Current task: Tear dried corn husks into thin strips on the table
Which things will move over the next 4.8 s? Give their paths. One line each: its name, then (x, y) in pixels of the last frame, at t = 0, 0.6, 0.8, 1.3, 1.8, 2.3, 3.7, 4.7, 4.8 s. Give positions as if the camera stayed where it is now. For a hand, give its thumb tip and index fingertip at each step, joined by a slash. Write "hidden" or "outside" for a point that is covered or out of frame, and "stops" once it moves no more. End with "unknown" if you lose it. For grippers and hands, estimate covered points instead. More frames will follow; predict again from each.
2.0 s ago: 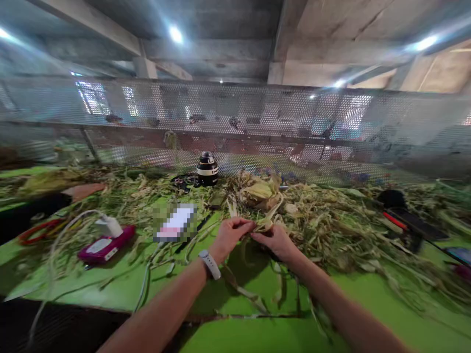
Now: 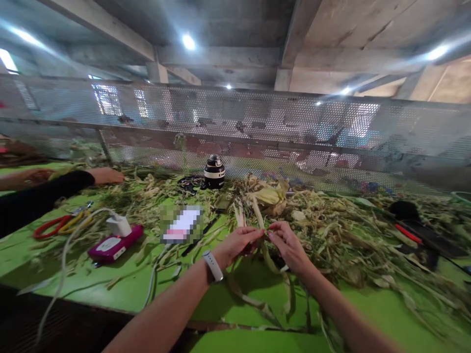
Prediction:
pale green corn husk: (264, 234) (269, 234) (271, 239) (262, 236) (257, 230) (252, 224) (255, 236) (265, 232) (268, 235)
left hand: (266, 232)/(262, 241) (277, 252)/(268, 260) (280, 256)/(269, 264) (269, 233)/(263, 243) (264, 228)/(259, 237) (254, 219)/(254, 225) (256, 221)/(259, 222) (271, 237)/(271, 241) (273, 239)/(272, 246)
right hand: (268, 233)/(269, 230) (268, 231)/(270, 244) (265, 230)/(269, 244) (269, 234)/(272, 250) (266, 238)/(269, 244) (273, 236)/(279, 249) (252, 250)/(261, 260) (269, 227)/(268, 240) (268, 228)/(268, 239)

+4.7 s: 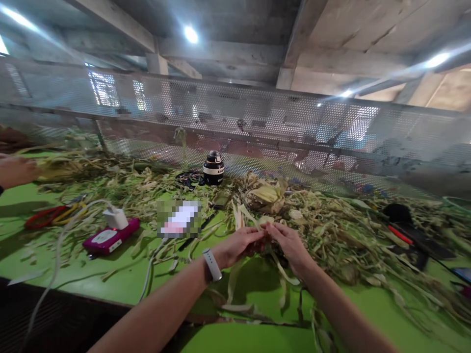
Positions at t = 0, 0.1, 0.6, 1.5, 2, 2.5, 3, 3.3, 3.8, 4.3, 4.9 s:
pale green corn husk: (263, 229) (266, 232) (271, 239) (272, 243) (272, 243) (265, 238) (267, 238) (266, 238) (261, 231) (263, 233) (265, 235)
left hand: (269, 234)/(269, 238) (271, 236)/(269, 243) (269, 236)/(272, 244) (270, 238)/(270, 246) (272, 241)/(271, 252) (266, 230)/(260, 245) (267, 231)/(262, 244) (269, 232)/(261, 245) (263, 226)/(262, 234) (264, 231)/(265, 232) (265, 232)/(264, 235)
right hand: (268, 224)/(266, 237) (267, 226)/(266, 236) (278, 222)/(277, 229) (278, 224)/(274, 225) (285, 216)/(273, 228) (265, 238)/(261, 240) (270, 236)/(265, 241) (274, 223)/(276, 241) (264, 239)/(268, 252) (269, 233)/(273, 248) (271, 231)/(276, 246)

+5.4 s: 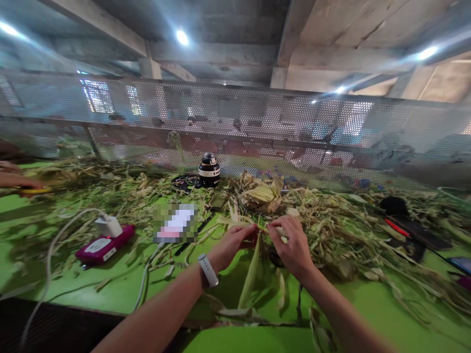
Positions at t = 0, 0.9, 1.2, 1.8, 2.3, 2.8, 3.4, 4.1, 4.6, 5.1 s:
pale green corn husk: (259, 236) (267, 233) (267, 234) (262, 232) (245, 224) (247, 225) (248, 227) (248, 227) (250, 227) (253, 226)
left hand: (259, 226)/(261, 235) (269, 245)/(268, 241) (265, 237)/(264, 239) (266, 237)/(261, 242) (247, 216)/(247, 217) (252, 221)/(251, 223) (253, 220)/(252, 225) unknown
right hand: (271, 226)/(270, 230) (272, 221)/(269, 229) (268, 226)/(270, 234) (268, 224)/(273, 234) (284, 217)/(284, 214) (262, 235)/(262, 236) (256, 247)/(250, 250) (254, 245)/(253, 252) (257, 233)/(259, 244) (261, 231)/(262, 240)

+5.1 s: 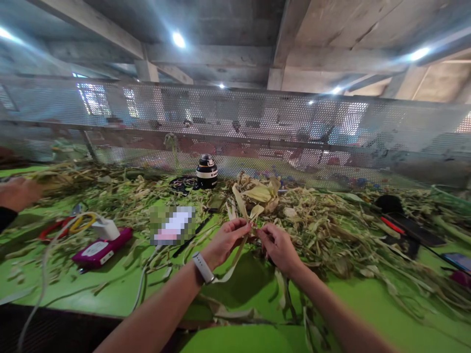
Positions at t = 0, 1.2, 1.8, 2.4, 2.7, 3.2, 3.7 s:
left hand: (254, 228)/(253, 227) (253, 238)/(255, 239) (261, 237)/(259, 238) (255, 228)/(251, 223) (254, 229)/(252, 225) (256, 228)/(254, 224) (248, 223)/(248, 219)
right hand: (258, 231)/(260, 240) (252, 240)/(248, 239) (261, 227)/(262, 235) (256, 228)/(254, 234) (259, 226)/(254, 233) (259, 225)/(257, 237) (256, 237)/(254, 240)

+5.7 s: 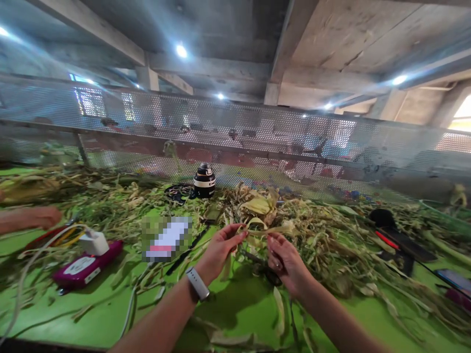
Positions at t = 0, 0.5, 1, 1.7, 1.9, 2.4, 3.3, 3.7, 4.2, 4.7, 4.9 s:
pale green corn husk: (258, 235) (262, 235) (263, 241) (260, 244) (261, 246) (262, 247) (260, 251) stops
left hand: (248, 236)/(246, 227) (253, 242)/(252, 235) (257, 245)/(254, 238) (256, 246)/(253, 239) (258, 248)/(255, 241) (257, 248)/(255, 240) (260, 251)/(256, 242) (262, 253)/(253, 243) stops
right hand: (268, 240)/(269, 237) (287, 232)/(280, 229) (286, 231)/(284, 244) (287, 233)/(280, 228) (281, 237)/(277, 224) (280, 242)/(277, 222) (267, 248)/(264, 249) (263, 252)/(258, 256) (264, 254)/(260, 260) (266, 255)/(264, 259) (266, 254)/(265, 258)

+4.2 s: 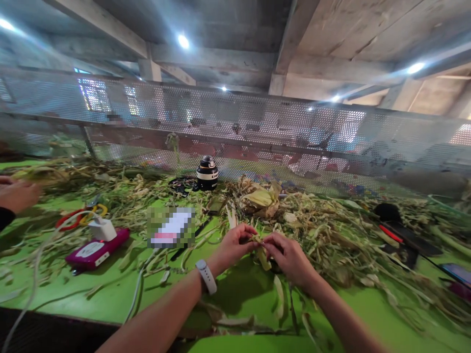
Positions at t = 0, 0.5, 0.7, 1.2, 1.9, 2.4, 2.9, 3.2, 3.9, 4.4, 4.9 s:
pale green corn husk: (260, 243) (261, 243) (261, 243) (260, 243) (260, 242) (261, 243) (261, 245) (262, 244) (265, 249) (269, 251) (270, 259)
left hand: (264, 245)/(257, 236) (263, 244)/(257, 235) (263, 244)/(257, 235) (263, 246)/(257, 235) (262, 247)/(258, 234) (266, 245)/(255, 236) (266, 251)/(258, 243) (264, 246)/(256, 238) (267, 256)/(261, 247) (268, 256)/(264, 245) (269, 275)/(273, 277)
right hand: (266, 244)/(261, 249) (267, 245)/(265, 248) (267, 244)/(266, 248) (264, 248)/(259, 250) (266, 247)/(263, 248) (267, 246)/(263, 248) (265, 244)/(264, 239) (263, 244)/(266, 235) (268, 242)/(271, 247) (270, 237)/(269, 244) (268, 231)/(268, 236)

